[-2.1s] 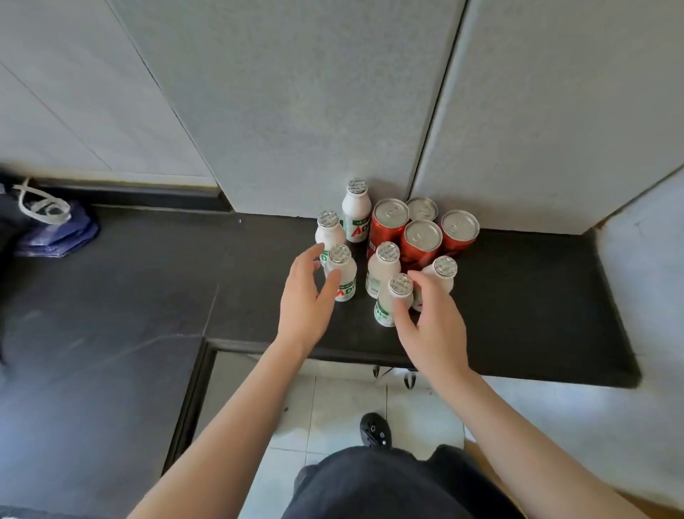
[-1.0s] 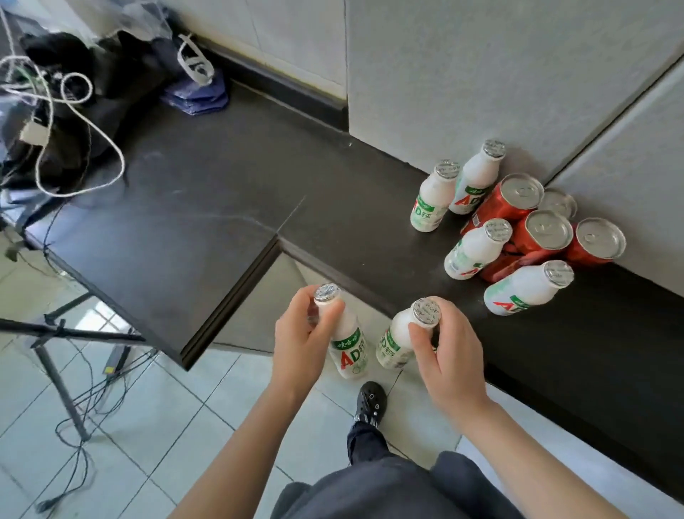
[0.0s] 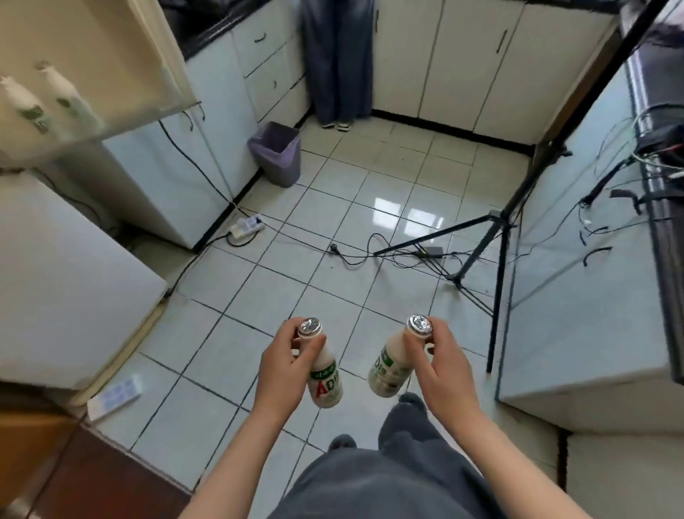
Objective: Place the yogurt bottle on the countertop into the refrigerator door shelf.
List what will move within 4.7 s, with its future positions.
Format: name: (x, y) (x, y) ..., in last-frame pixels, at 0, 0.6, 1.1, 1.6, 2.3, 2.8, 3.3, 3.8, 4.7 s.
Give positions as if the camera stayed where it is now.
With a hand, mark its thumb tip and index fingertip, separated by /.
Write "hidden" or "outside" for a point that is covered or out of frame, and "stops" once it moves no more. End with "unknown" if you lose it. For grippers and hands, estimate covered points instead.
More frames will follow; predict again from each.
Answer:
white AD yogurt bottle: (320, 365) (151, 285) (47, 216) outside outside outside outside outside hidden
white AD yogurt bottle: (397, 358) (194, 242) (85, 154) (27, 84) (38, 33) (79, 75) (81, 79) (81, 79) hidden
left hand: (321, 335)/(318, 326) (138, 268)/(129, 258) (29, 205)/(12, 194) outside outside outside outside (139, 229)/(147, 231) (322, 352)/(320, 350)
right hand: (409, 331)/(409, 327) (189, 224)/(187, 220) (76, 134)/(75, 129) (27, 64)/(22, 57) (14, 7)/(42, 10) (65, 65)/(78, 60) (89, 87)/(96, 71) (186, 219)/(196, 224) (419, 464)/(412, 470)

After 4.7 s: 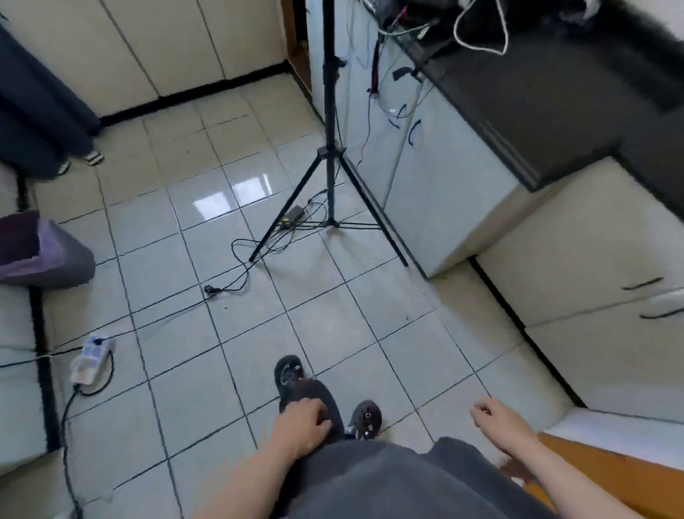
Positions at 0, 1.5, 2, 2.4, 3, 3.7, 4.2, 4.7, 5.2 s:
white AD yogurt bottle: hidden outside outside outside (669, 220) (380, 280) (191, 442) outside outside
white AD yogurt bottle: hidden outside outside outside outside (406, 239) (191, 354) outside outside
left hand: (327, 417)/(321, 414) outside outside outside (666, 199)/(676, 187) (368, 269)/(362, 254) (159, 443)/(125, 453) outside unknown
right hand: (472, 412)/(475, 423) outside outside outside outside (401, 221)/(399, 211) (159, 356)/(140, 351) outside outside

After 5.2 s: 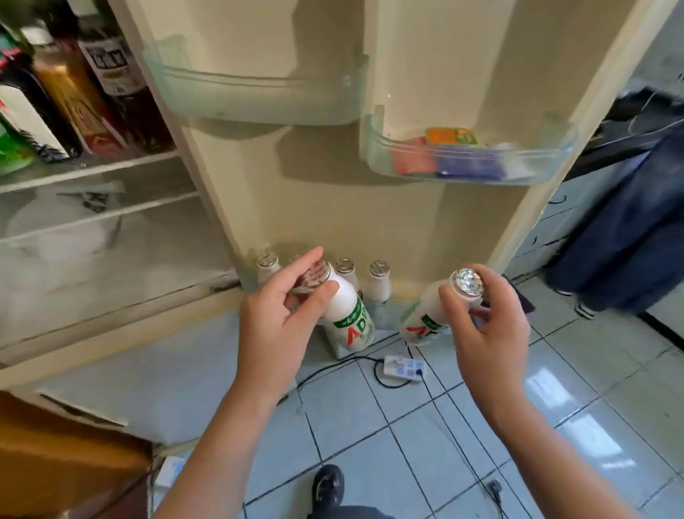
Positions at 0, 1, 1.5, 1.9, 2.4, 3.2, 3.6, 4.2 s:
white AD yogurt bottle: (340, 307) (362, 254) (366, 254) (364, 255) (364, 255) hidden hidden hidden
white AD yogurt bottle: (438, 308) (399, 260) stops
left hand: (333, 283)/(323, 246) (369, 248)/(375, 226) (362, 245)/(367, 235) (406, 329)/(415, 323) (364, 501)/(361, 496) outside outside unknown
right hand: (448, 289)/(457, 274) (391, 252)/(396, 234) (397, 253)/(405, 238) (439, 350)/(436, 339) outside unknown

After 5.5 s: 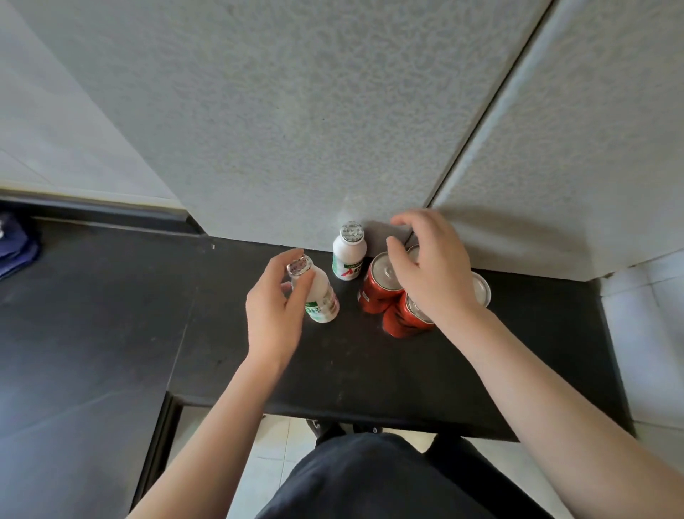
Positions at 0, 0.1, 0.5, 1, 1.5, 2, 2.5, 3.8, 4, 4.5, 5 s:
white AD yogurt bottle: (314, 290) (309, 294) (285, 310) (265, 360) outside outside hidden hidden hidden hidden hidden
white AD yogurt bottle: (348, 251) (348, 251) (344, 256) (326, 297) (269, 510) outside hidden hidden hidden hidden hidden
left hand: (308, 272)/(305, 253) (298, 273)/(296, 253) (270, 287)/(265, 268) (246, 350)/(238, 336) outside outside unknown
right hand: (391, 236)/(393, 220) (368, 233)/(370, 212) (346, 245)/(338, 226) (321, 288)/(320, 251) outside/(229, 506) outside unknown

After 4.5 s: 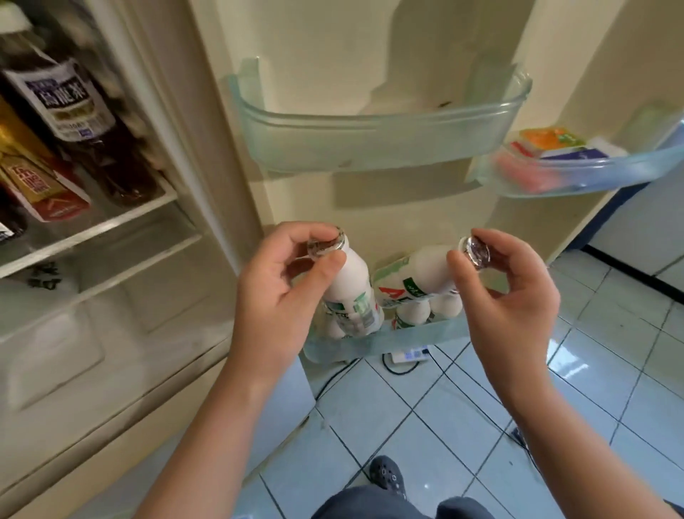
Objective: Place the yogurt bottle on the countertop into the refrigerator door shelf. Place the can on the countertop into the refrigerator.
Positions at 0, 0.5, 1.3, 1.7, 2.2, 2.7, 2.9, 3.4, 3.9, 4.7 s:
white AD yogurt bottle: (348, 286) (361, 238) (353, 281) stops
white AD yogurt bottle: (425, 272) (392, 258) (384, 279) stops
left hand: (339, 254)/(341, 234) (362, 209)/(364, 192) (360, 274)/(360, 259) (373, 328)/(378, 318) outside outside outside outside unknown
right hand: (455, 254)/(475, 233) (391, 240)/(395, 218) (387, 271)/(382, 245) (491, 324)/(480, 314) outside outside outside unknown

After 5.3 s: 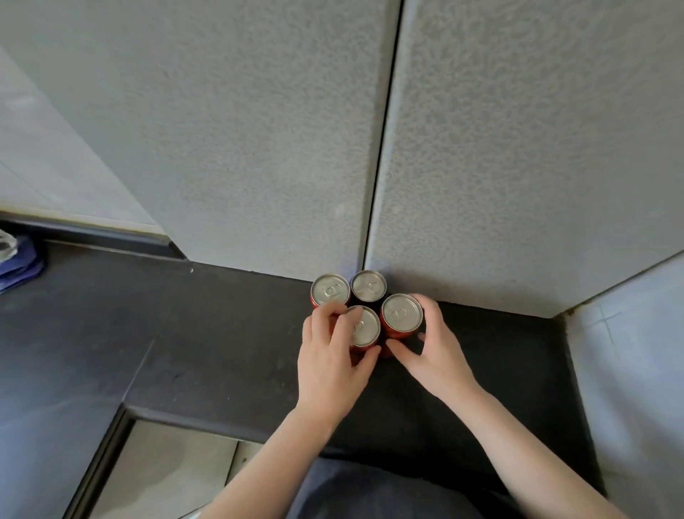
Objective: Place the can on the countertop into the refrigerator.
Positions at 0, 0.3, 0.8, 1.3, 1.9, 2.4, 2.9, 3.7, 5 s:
slim red cola can: (360, 334) (356, 343) (298, 412) outside hidden hidden hidden hidden hidden
slim red cola can: (401, 320) (400, 320) (377, 371) outside hidden hidden hidden hidden hidden
left hand: (374, 349)/(357, 313) (376, 355)/(358, 321) (297, 404)/(281, 379) outside unknown
right hand: (384, 342)/(402, 294) (383, 340)/(403, 297) (364, 372)/(389, 326) outside unknown

